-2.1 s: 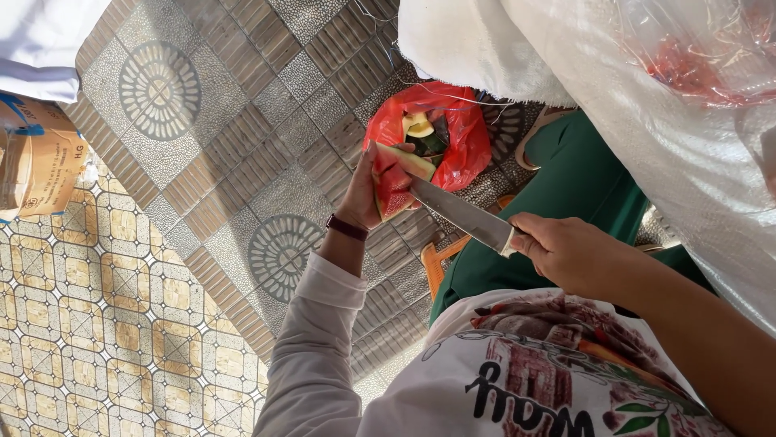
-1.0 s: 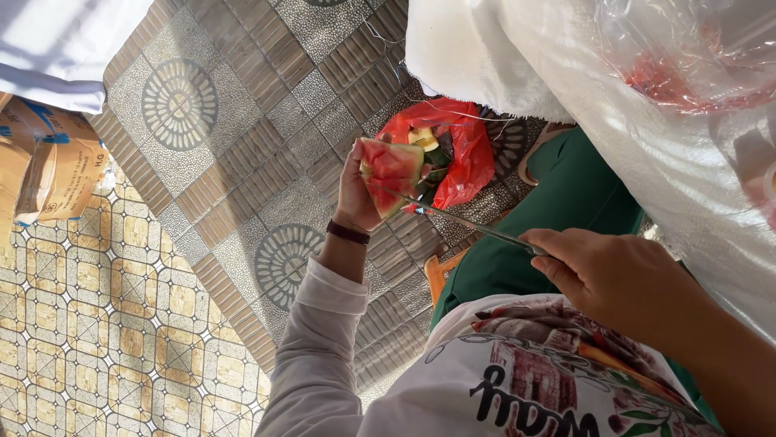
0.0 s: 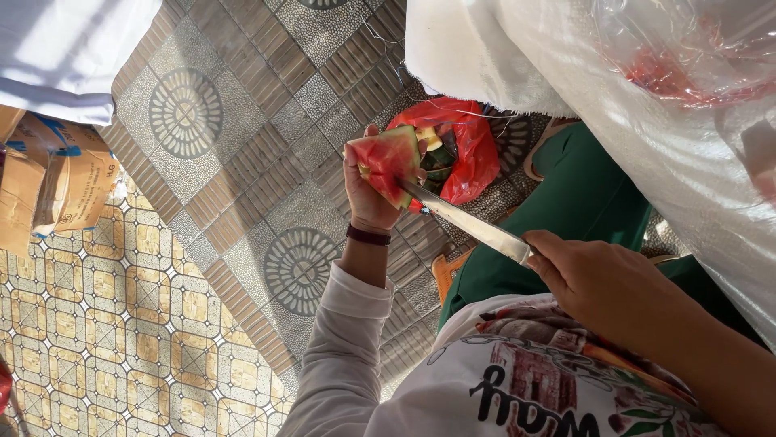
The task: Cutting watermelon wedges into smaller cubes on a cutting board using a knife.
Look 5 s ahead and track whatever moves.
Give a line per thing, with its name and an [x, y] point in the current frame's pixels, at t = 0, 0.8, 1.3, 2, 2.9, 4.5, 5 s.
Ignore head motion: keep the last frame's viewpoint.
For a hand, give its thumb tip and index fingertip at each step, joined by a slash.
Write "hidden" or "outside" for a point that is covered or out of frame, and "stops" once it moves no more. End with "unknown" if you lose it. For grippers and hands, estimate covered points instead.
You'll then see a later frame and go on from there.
large kitchen knife: [487, 233] [490, 230] [480, 227] [515, 206] outside hidden hidden
watermelon wedge with rind: [387, 163] [391, 163] [400, 171] [381, 163] outside [422, 198] hidden
left hand: [349, 148]/[374, 130] [354, 149]/[380, 134] [365, 155]/[389, 140] [346, 148]/[367, 137] unknown
right hand: [532, 266]/[529, 248] [526, 261]/[534, 261] [518, 249]/[504, 238] [549, 252]/[546, 222] outside unknown

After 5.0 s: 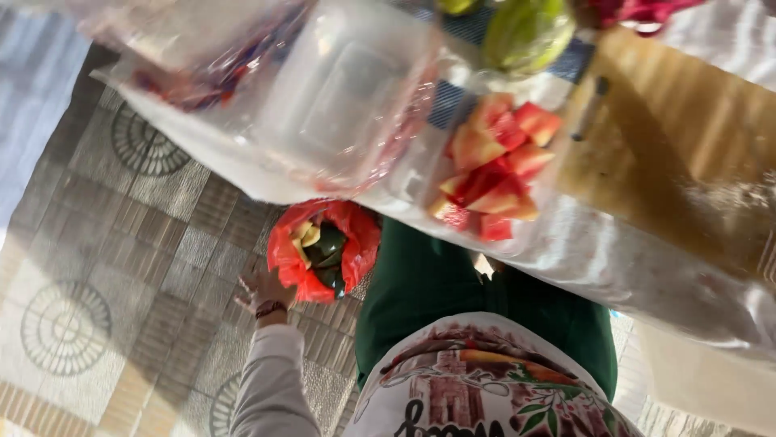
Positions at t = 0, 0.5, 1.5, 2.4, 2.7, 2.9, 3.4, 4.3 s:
oblong watermelon chunk: hidden hidden [479, 220] [535, 213] [522, 231] [516, 237] [496, 237] [502, 218]
left hand: [300, 278]/[279, 263] [260, 279]/[212, 277] [350, 237]/[337, 229] [490, 251]/[463, 218] [503, 248]/[485, 171] [496, 248]/[518, 155] [464, 229]/[505, 155] [514, 170]/[454, 133]

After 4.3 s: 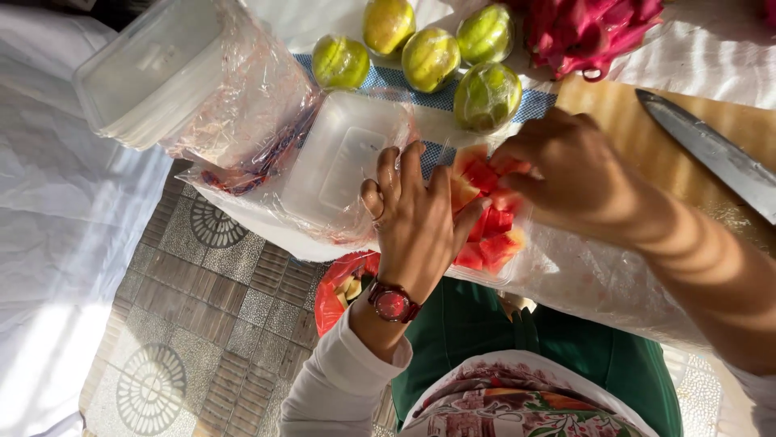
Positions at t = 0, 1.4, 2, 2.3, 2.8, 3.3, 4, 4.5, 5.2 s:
left hand: [491, 202]/[439, 179] [446, 203]/[430, 188] [434, 210]/[425, 192] [447, 203]/[439, 184] [434, 211]/[424, 196] [439, 213]/[425, 192] [426, 211]/[424, 192] [411, 217]/[418, 200] [444, 203]/[429, 217]
right hand: [489, 166]/[494, 173] [473, 165]/[450, 162] [455, 151]/[468, 162] [440, 147]/[452, 155] [448, 157]/[453, 157] [454, 175]/[449, 171] [474, 172]/[461, 176] [498, 128]/[477, 154] [472, 175]/[466, 171]

